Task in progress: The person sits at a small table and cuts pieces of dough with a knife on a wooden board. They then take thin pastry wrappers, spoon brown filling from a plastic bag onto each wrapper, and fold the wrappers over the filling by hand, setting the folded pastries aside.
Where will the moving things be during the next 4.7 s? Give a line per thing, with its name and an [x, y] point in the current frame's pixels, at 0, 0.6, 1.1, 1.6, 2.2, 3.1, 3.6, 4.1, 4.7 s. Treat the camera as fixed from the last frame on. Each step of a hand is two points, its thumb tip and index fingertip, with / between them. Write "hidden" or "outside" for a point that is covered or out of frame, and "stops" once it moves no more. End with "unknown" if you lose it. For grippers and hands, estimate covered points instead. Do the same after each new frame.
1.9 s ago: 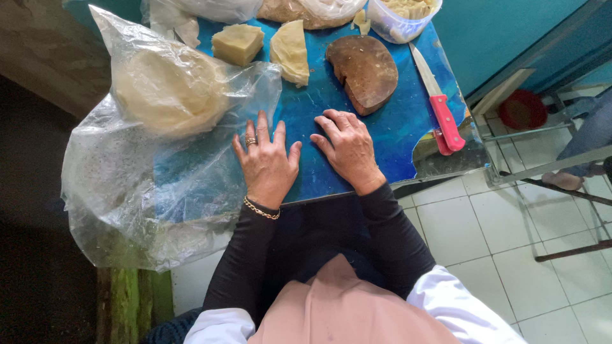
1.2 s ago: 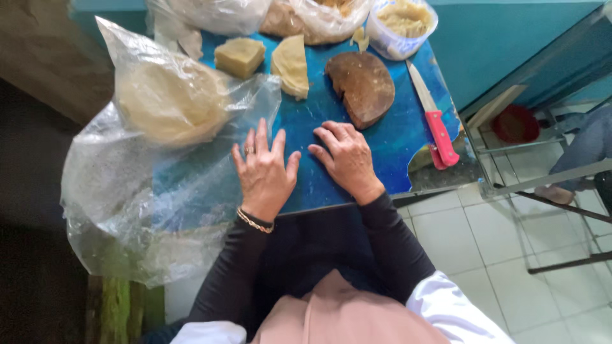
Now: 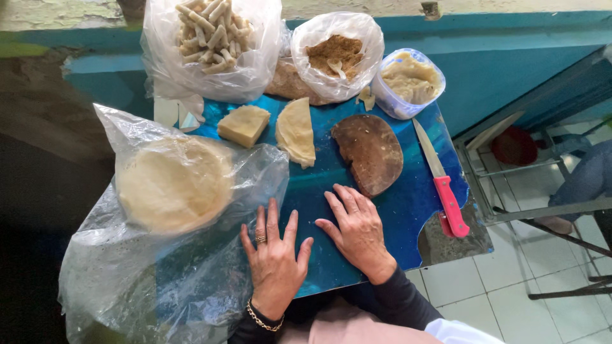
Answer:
folded stack of pastry wrappers: [296, 132] [296, 132] [301, 126] [306, 131] [363, 183] [383, 148] [376, 152] [377, 152] [382, 149]
knife with pink handle: [441, 178] [441, 178] [441, 178] [441, 178] [441, 178] [439, 176] [403, 178] [390, 171] [379, 156]
left hand: [310, 240]/[294, 211] [311, 270]/[302, 233] [297, 133]/[274, 125] [293, 128]/[276, 111] [362, 192]/[366, 138] [377, 162]/[360, 135] [361, 145]/[361, 137] [367, 137]/[373, 126] [369, 166]/[391, 147]
right hand: [317, 221]/[329, 192] [329, 222]/[337, 195] [319, 152]/[324, 141] [330, 205]/[336, 189] [422, 185]/[401, 141] [437, 200]/[452, 180] [423, 213]/[428, 184] [405, 207]/[409, 177] [404, 187]/[398, 155]

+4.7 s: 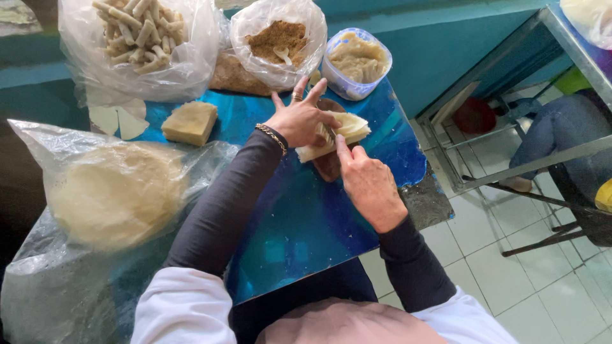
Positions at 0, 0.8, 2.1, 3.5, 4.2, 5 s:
folded stack of pastry wrappers: [337, 132] [336, 135] [313, 143] [299, 132] [297, 132] [284, 130]
wedge of layered pastry wrappers: hidden hidden [343, 126] [336, 117] stops
knife with pink handle: [334, 140] [339, 146] hidden [397, 178] [329, 143] [390, 170]
left hand: [321, 150]/[340, 128] [322, 152]/[341, 129] [317, 141]/[303, 138] [299, 132]/[284, 125] [297, 133]/[284, 126] [278, 128]/[284, 115]
right hand: [353, 165]/[342, 134] [354, 176]/[346, 145] [341, 138]/[354, 124] [398, 181]/[402, 160] [335, 158]/[329, 136] [391, 185]/[393, 164]

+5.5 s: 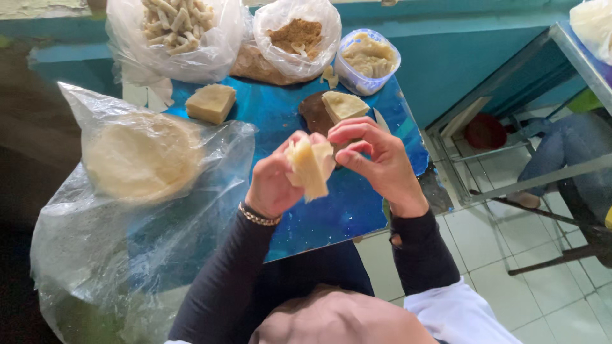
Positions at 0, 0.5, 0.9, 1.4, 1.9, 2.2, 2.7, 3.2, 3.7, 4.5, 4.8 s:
folded stack of pastry wrappers: [310, 166] [294, 205] [279, 203] [267, 203] [271, 204] [291, 196] [283, 186] [176, 202] [215, 130] [204, 310] outside
wedge of layered pastry wrappers: [345, 106] [345, 106] [345, 106] [345, 106] [345, 106] [345, 106] [343, 106] [307, 94] [281, 149] [274, 267] hidden
left hand: [289, 159]/[306, 143] [284, 197]/[311, 173] [276, 196]/[306, 172] [273, 195]/[301, 166] [276, 196]/[309, 170] [296, 193]/[298, 175] [290, 199]/[276, 162] [190, 215]/[188, 169] [228, 133]/[229, 101] [243, 299]/[193, 224] outside
right hand: [337, 154]/[334, 140] [319, 193]/[323, 189] [315, 179]/[320, 174] [287, 192]/[294, 186] [296, 193]/[293, 191] [357, 123]/[351, 116] [341, 108]/[358, 102] [305, 101]/[299, 80] [271, 157]/[255, 136] [243, 286]/[220, 240] outside/[248, 311]

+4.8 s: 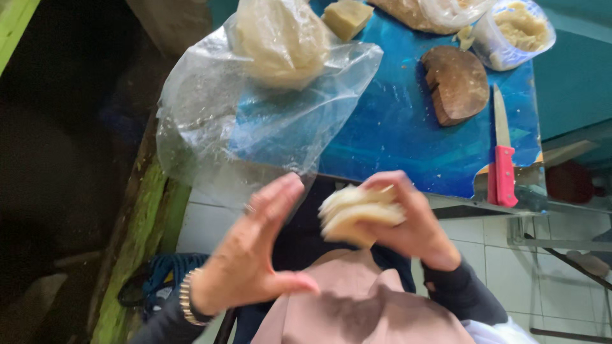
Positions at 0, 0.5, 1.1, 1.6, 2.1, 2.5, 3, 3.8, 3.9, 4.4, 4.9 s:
folded stack of pastry wrappers: [359, 214] [231, 282] [259, 158] [329, 94] [350, 83] [284, 95] stops
thick quarter-round wrapper stack: [347, 19] [347, 19] [347, 19] [347, 19] [347, 19] [347, 19] [347, 19] [347, 19] [347, 19] [351, 25] [360, 33]
clear plastic bag of round wrappers: [263, 86] [263, 86] [259, 84] [261, 80] [269, 84] [267, 84] [254, 82] [274, 52] [273, 47] [279, 37] [289, 39]
left hand: [317, 274]/[297, 183] [222, 291]/[231, 254] [256, 174]/[258, 149] [326, 94]/[334, 83] [346, 75]/[342, 60] [292, 132]/[310, 104] [168, 141]/[194, 136] outside outside [227, 27]/[201, 2] outside
right hand: [353, 226]/[362, 186] [240, 220]/[234, 188] [264, 209]/[249, 191] [275, 194]/[270, 182] [282, 206]/[273, 188] [315, 175]/[326, 120] [255, 154]/[265, 113] [310, 46]/[328, 34] [322, 40]/[332, 29] outside/[364, 0] [376, 13]/[380, 10]

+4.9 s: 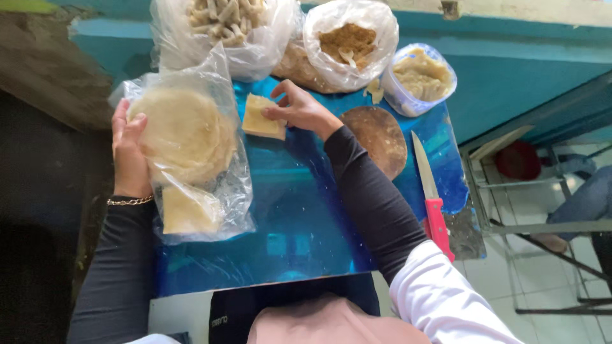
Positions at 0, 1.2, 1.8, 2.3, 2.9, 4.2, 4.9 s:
thick quarter-round wrapper stack: [264, 117] [310, 129] [283, 115] [286, 117] [286, 117] [270, 114] [277, 114]
knife with pink handle: [433, 199] [433, 199] [433, 199] [437, 204] [460, 172] [447, 170] [447, 170]
wooden cutting board: [377, 140] [377, 140] [377, 140] [376, 146] [454, 158] [429, 150] [429, 150]
single thin pastry wrapper: hidden hidden hidden hidden hidden [281, 116] [306, 89]
left hand: [141, 119]/[130, 98] [302, 146]/[274, 126] [295, 152]/[293, 132] [390, 157]/[368, 118] [453, 172]/[441, 133] [276, 154]/[274, 123] [280, 158]/[277, 124]
right hand: [266, 112]/[274, 98] [317, 134]/[321, 118] [324, 153]/[332, 124] [438, 220]/[446, 205] [462, 188]/[467, 171] [276, 115]/[273, 108] [321, 83]/[317, 84]

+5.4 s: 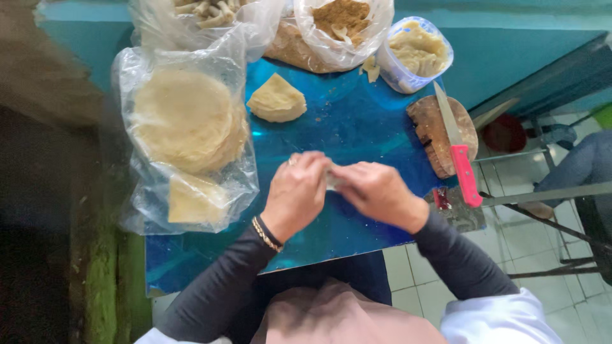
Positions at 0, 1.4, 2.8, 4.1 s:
single thin pastry wrapper: [331, 180] [329, 174] stops
small plastic spoon: [341, 32] [341, 32] hidden [360, 23]
left hand: [323, 177]/[327, 166] [312, 186]/[316, 182] [306, 183]/[310, 178] [305, 178]/[307, 174]
right hand: [342, 185]/[337, 173] [394, 107]/[382, 97] [346, 32]/[354, 25] [380, 17]/[377, 18]

